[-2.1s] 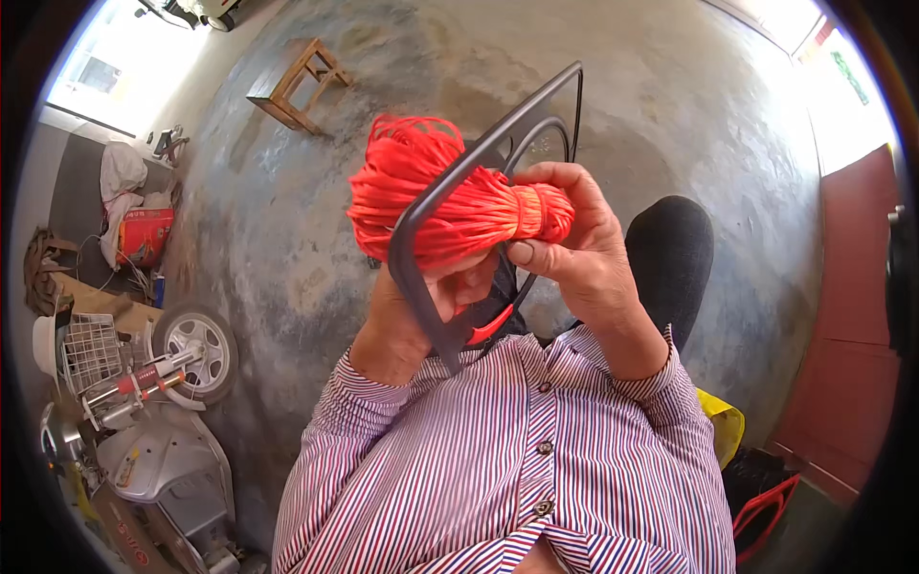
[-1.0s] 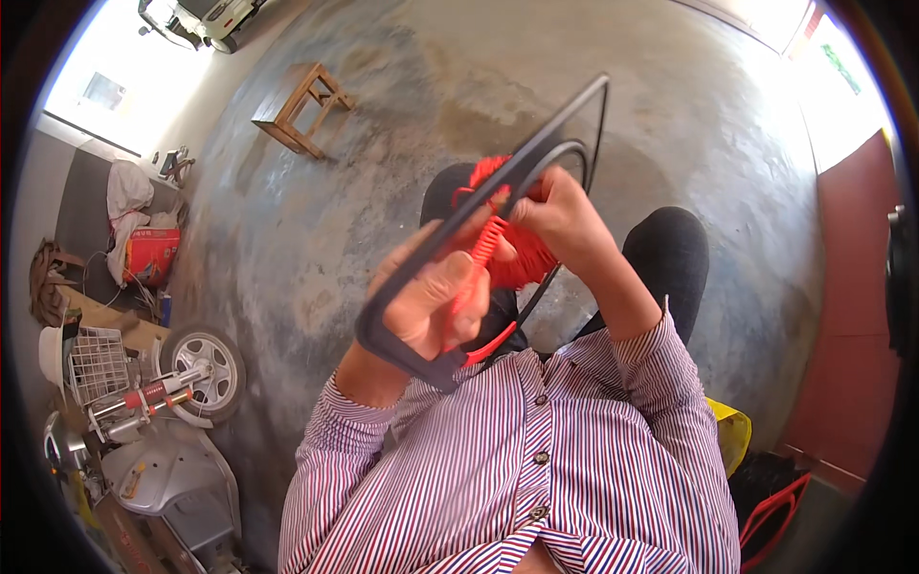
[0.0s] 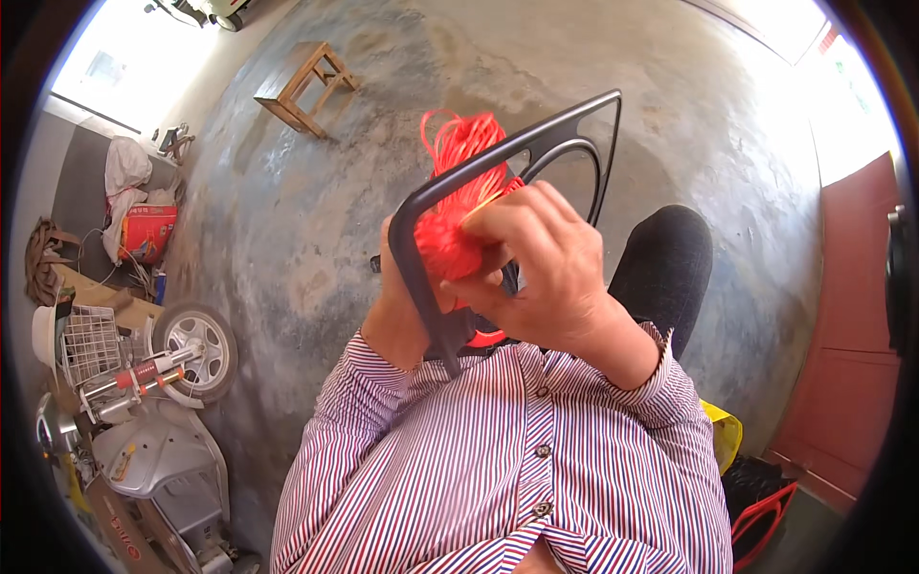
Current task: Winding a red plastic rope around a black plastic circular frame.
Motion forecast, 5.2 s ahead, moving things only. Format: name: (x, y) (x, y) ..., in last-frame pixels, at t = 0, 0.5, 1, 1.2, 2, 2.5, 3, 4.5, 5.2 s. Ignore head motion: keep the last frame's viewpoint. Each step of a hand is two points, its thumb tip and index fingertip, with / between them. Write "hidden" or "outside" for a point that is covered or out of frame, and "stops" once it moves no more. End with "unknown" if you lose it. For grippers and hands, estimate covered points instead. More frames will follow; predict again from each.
black plastic frame with circular ring: (510, 230) (506, 227) (501, 228) (497, 224) (488, 222) (484, 220) (484, 219) (567, 244) (489, 228)
bundle of red plastic rope: (462, 198) (520, 202) (563, 245) (536, 254) (558, 258) (590, 251) (572, 253) (513, 184) (419, 196)
left hand: (442, 209)/(483, 189) (417, 208)/(495, 194) (445, 220)/(470, 173) (435, 212)/(464, 173) (418, 174)/(464, 209) (412, 171)/(460, 209) (425, 181)/(450, 227) (470, 210)/(563, 231) (458, 217)/(488, 204)
right hand: (462, 272)/(478, 216) (630, 175)/(599, 134) (614, 178)/(553, 181) (534, 219)/(510, 199) (572, 204)/(531, 199) (626, 205)/(577, 184) (601, 199)/(555, 191) (559, 144)/(499, 134) (542, 258)/(531, 183)

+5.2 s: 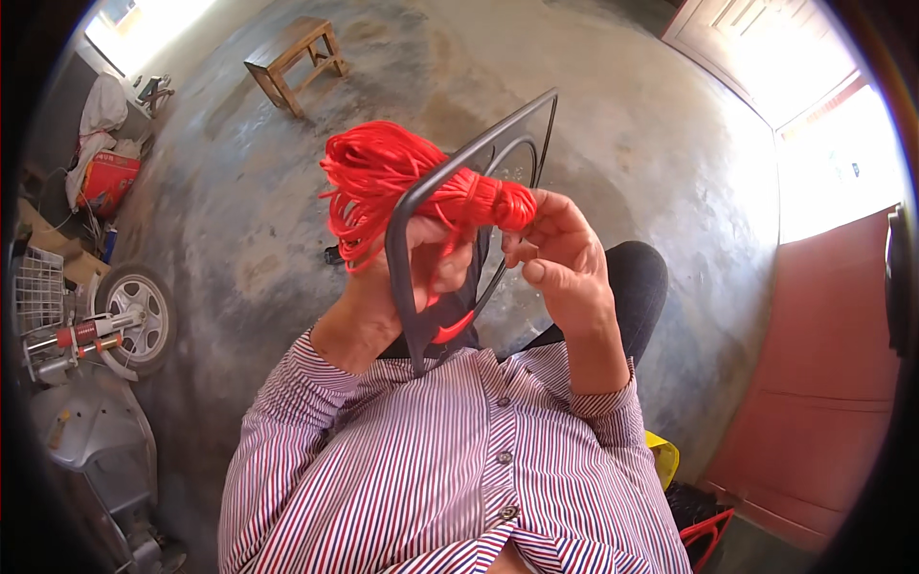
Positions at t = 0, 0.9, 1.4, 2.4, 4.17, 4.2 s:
black plastic frame with circular ring: (477, 232) (458, 228) (529, 240) (516, 241) (582, 270) (594, 277)
bundle of red plastic rope: (414, 189) (535, 276) (506, 207) (462, 200) (501, 187) (506, 201)
left hand: (450, 216)/(478, 209) (402, 205)/(437, 178) (499, 266)/(527, 222) (437, 196)/(495, 208) (475, 234)/(550, 268) (460, 224)/(562, 275)
right hand: (525, 268)/(522, 196) (567, 249)/(568, 232) (535, 172)/(515, 158) (472, 260)/(505, 204) (538, 173)/(506, 162) (536, 178)/(506, 162)

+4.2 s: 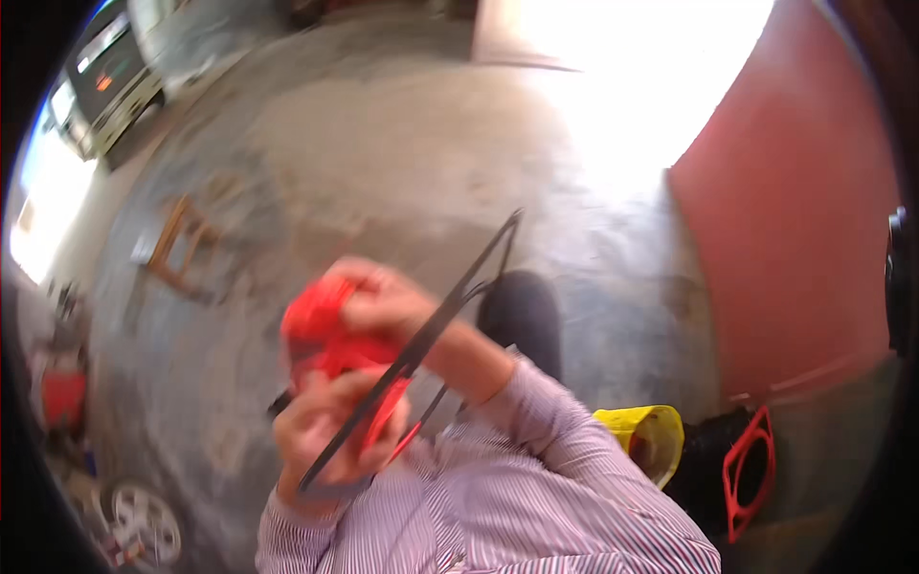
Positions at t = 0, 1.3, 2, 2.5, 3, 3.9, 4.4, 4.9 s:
black plastic frame with circular ring: (424, 356) (361, 339) (358, 338) (349, 342) (336, 346) (436, 360) (429, 353) (401, 344)
bundle of red plastic rope: (330, 333) (301, 349) (350, 351) (535, 245) (485, 296) (367, 400) (350, 389) (336, 363)
left hand: (301, 370)/(399, 367) (289, 371)/(310, 328) (251, 365)/(289, 324) (254, 380)/(285, 320) (249, 360)/(263, 331) (302, 354)/(393, 363) (306, 360)/(386, 356) (335, 398)/(353, 343)
right hand: (339, 307)/(321, 300) (349, 385)/(336, 338) (402, 353)/(380, 320) (574, 199)/(557, 187) (490, 261)/(475, 267) (348, 380)/(322, 381) (347, 348)/(331, 346) (366, 335)/(343, 306)

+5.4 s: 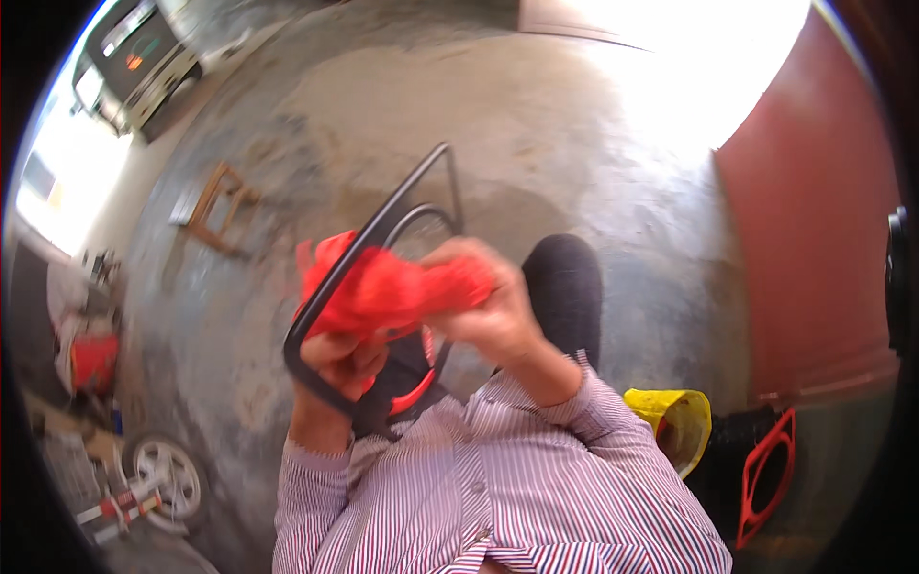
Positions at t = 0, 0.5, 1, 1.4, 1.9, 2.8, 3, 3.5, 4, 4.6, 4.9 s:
black plastic frame with circular ring: (388, 298) (365, 312) (395, 306) (395, 310) (405, 310) (364, 311) (367, 311) (381, 308) (388, 303) stops
bundle of red plastic rope: (388, 287) (575, 230) (431, 307) (432, 283) (432, 288) (326, 296) (334, 295) (534, 242) (422, 303) (416, 311) (431, 292)
left hand: (349, 337)/(349, 257) (317, 317)/(337, 265) (361, 304)/(389, 271) (366, 314)/(391, 275) (380, 308)/(416, 287) (350, 335)/(372, 305) (360, 328)/(369, 312) (346, 350)/(364, 263) (364, 326)/(369, 266) (362, 323)/(367, 274) (349, 322)/(365, 279)
right hand: (426, 323)/(423, 266) (596, 201)/(574, 180) (408, 276)/(416, 267) (405, 267)/(415, 250) (410, 266)/(414, 252) (452, 331)/(412, 285) (398, 352)/(388, 290) (574, 171)/(522, 166) (394, 292)/(394, 273) (393, 292)/(392, 291) (399, 302)/(403, 283)

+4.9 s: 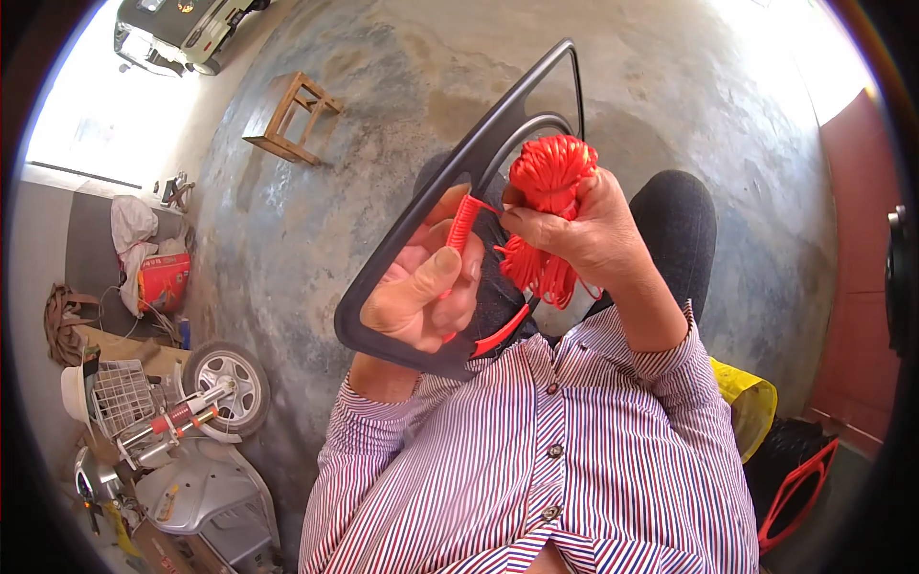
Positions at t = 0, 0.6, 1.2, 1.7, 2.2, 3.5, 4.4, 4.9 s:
black plastic frame with circular ring: (491, 222) (498, 223) (568, 246) (464, 228) (483, 227) (575, 258) (478, 229) (471, 225)
bundle of red plastic rope: (546, 215) (542, 222) (487, 274) (410, 228) (559, 198) (506, 289) (502, 206) (568, 230)
left hand: (441, 244)/(464, 192) (464, 226)/(498, 191) (441, 205)/(555, 229) (391, 231)/(446, 181) (434, 244)/(461, 183) (447, 204)/(557, 239) (392, 260)/(444, 186) (414, 236)/(427, 171)
right hand: (504, 224)/(511, 201) (529, 160)/(507, 166) (482, 243)/(457, 259) (522, 297)/(487, 204) (692, 127)/(602, 91) (483, 245)/(458, 245) (588, 216)/(566, 150) (601, 179)/(577, 148)

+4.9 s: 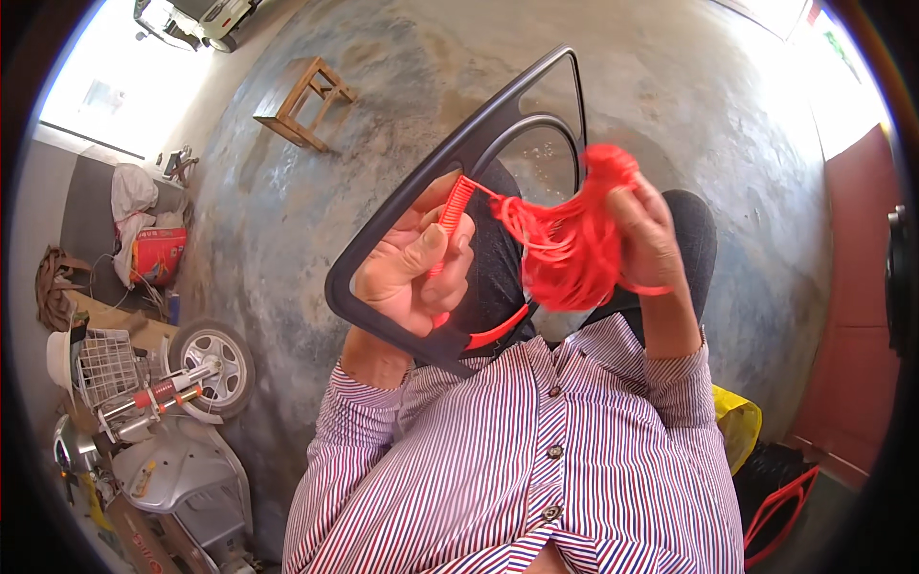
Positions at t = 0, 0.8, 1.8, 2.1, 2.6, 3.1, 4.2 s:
black plastic frame with circular ring: (488, 222) (520, 211) (525, 218) (533, 219) (570, 233) (598, 254) (519, 217)
bundle of red plastic rope: (577, 237) (559, 230) (610, 212) (572, 233) (546, 209) (504, 270) (429, 209)
left hand: (432, 227)/(448, 166) (439, 224)/(466, 175) (409, 230)/(438, 184) (423, 236)/(478, 228) (491, 265)/(519, 219) (428, 221)/(555, 251) (402, 218)/(450, 180)
right hand: (614, 190)/(591, 159) (583, 197)/(554, 168) (649, 179)/(627, 172) (582, 188)/(567, 177) (554, 140)/(532, 139) (502, 227)/(490, 255) (468, 289)/(483, 220)

